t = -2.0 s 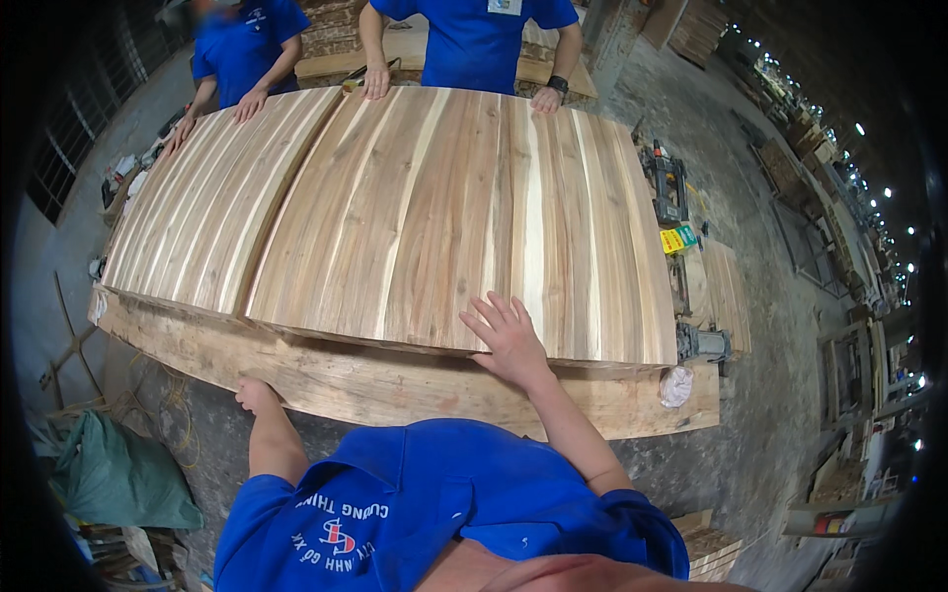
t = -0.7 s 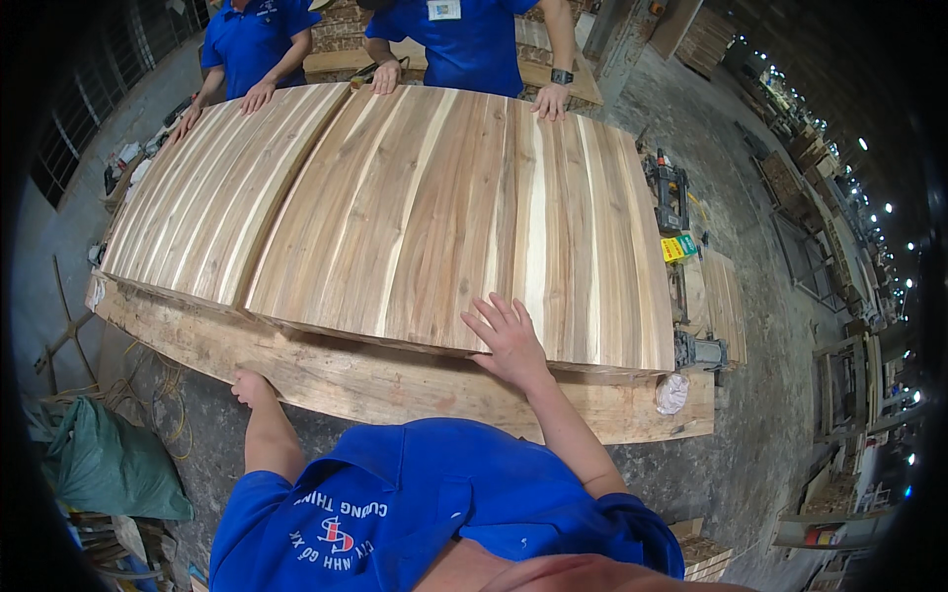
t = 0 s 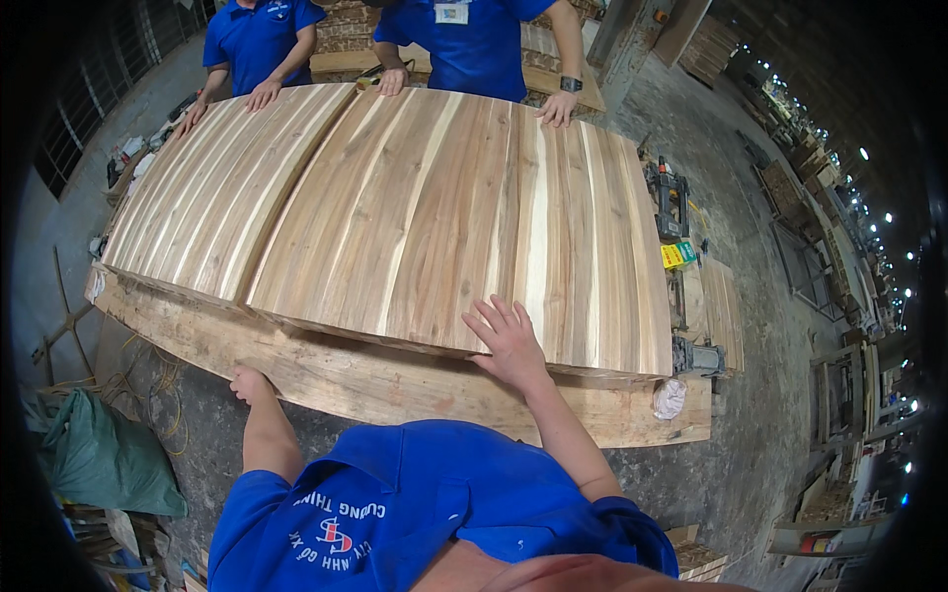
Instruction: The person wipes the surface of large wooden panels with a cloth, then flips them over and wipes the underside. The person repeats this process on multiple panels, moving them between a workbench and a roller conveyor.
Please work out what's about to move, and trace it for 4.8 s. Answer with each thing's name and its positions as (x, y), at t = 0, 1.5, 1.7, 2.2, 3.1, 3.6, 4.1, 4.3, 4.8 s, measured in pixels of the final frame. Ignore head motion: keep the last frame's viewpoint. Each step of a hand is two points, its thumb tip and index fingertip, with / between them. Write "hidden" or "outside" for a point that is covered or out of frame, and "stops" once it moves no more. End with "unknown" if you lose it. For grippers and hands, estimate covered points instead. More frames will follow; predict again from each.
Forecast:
left hand: (230, 367)/(237, 385) (231, 367)/(238, 385) (230, 367)/(237, 385) (229, 367)/(237, 384) (231, 364)/(240, 374) (257, 366)/(242, 368) (230, 366)/(237, 383) stops

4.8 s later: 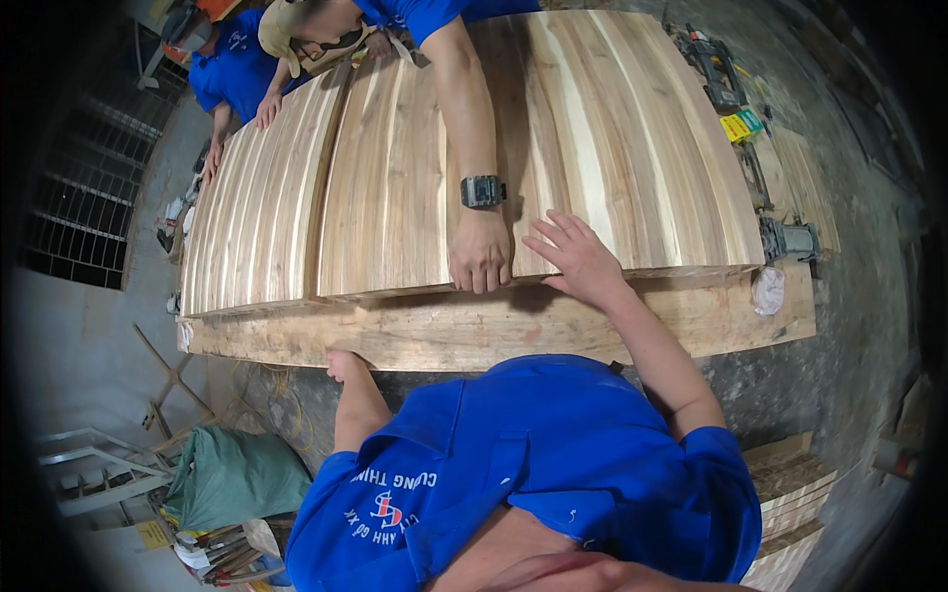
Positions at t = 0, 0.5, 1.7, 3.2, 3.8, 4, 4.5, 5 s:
right hand: (548, 281)/(530, 239) (548, 281)/(528, 239) (553, 276)/(545, 248) (730, 312)/(738, 297) stops

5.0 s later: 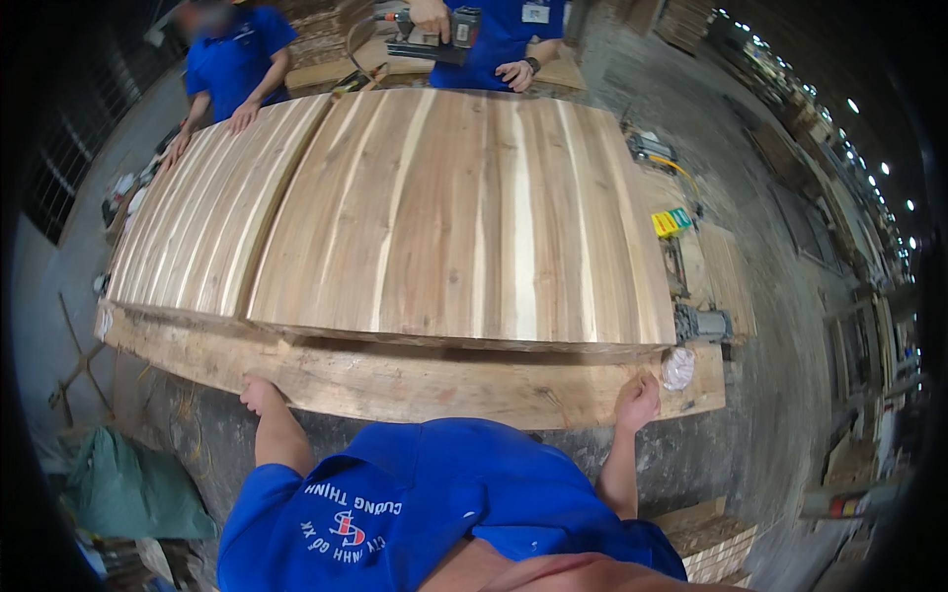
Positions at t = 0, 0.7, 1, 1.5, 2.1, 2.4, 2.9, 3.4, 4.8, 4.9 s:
left hand: (240, 375)/(247, 397) (242, 374)/(247, 396) (241, 374)/(246, 397) (245, 375)/(250, 397) (245, 381)/(249, 395) (242, 379)/(251, 398) (301, 304)/(300, 296) (567, 170)/(569, 198) (652, 506)/(646, 499) (647, 504)/(640, 496)
right hand: (639, 387)/(646, 376) (640, 387)/(646, 375) (640, 387)/(645, 375) (643, 385)/(648, 373) (643, 383)/(649, 371) (643, 384)/(648, 378) (613, 390)/(623, 381) (587, 544)/(599, 545) outside outside

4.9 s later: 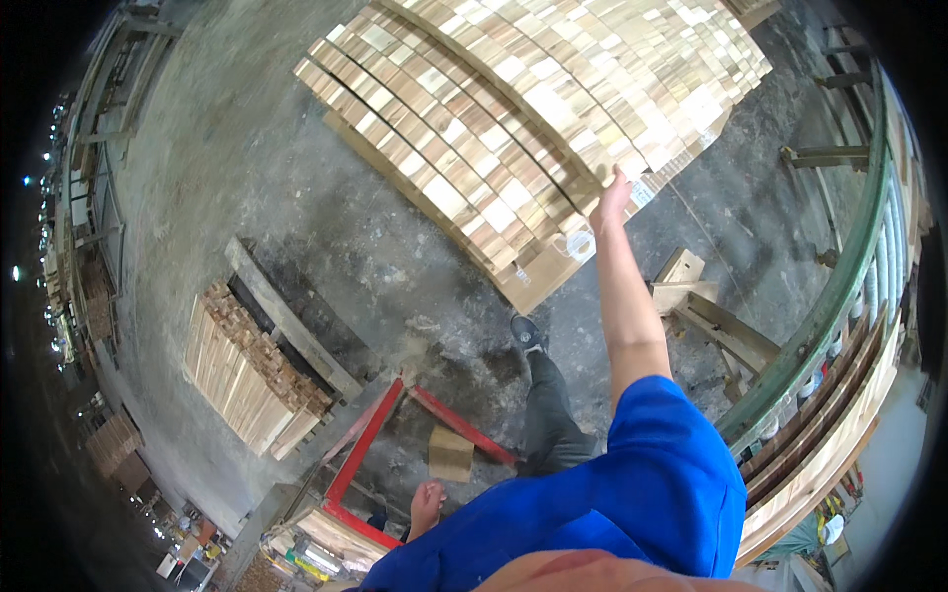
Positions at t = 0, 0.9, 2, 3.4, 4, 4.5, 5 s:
bundle of checkered wooden strips: (527, 68) (507, 68) (467, 276) outside outside outside outside
left hand: (439, 483)/(439, 479) (453, 476)/(448, 470) (459, 487)/(457, 481) outside outside outside outside
right hand: (617, 165)/(624, 175) (580, 170)/(589, 110) (537, 242)/(547, 180) outside outside outside (418, 586)/(404, 576)

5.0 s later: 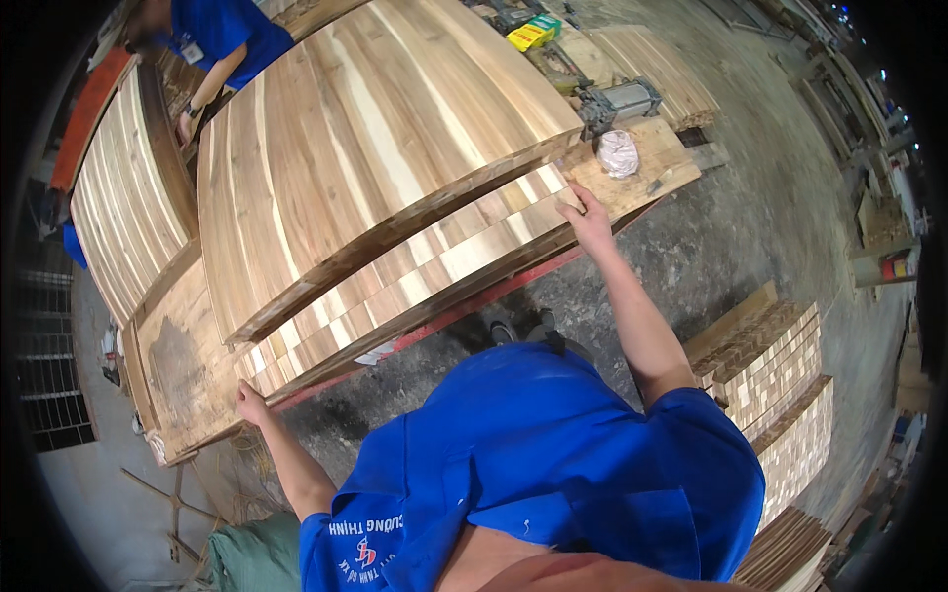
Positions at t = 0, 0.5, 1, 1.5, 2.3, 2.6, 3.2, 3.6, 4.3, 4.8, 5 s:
pale pink plastic glue bag: (618, 154) (612, 156) (631, 180) (641, 192) (591, 166) (588, 170) (587, 186) (603, 196) (616, 213) (597, 219) (630, 192)
bundle of checkered wooden strips: (407, 277) (417, 264) (436, 258) (454, 246) (459, 239) (461, 236) (465, 234) (463, 232) (456, 234) (457, 234) (446, 240)
left hand: (237, 368)/(240, 376) (486, 276)/(469, 213) (518, 257)/(512, 190) (519, 271)/(517, 195) unknown
right hand: (558, 200)/(564, 186) (629, 163)/(630, 166) (648, 176)/(633, 167) (650, 184)/(635, 172) (592, 147)/(583, 144) (585, 156)/(578, 150) (585, 170)/(576, 165) (602, 179)/(594, 175) (610, 198)/(600, 194) (602, 203)/(593, 199) (633, 187)/(618, 174)

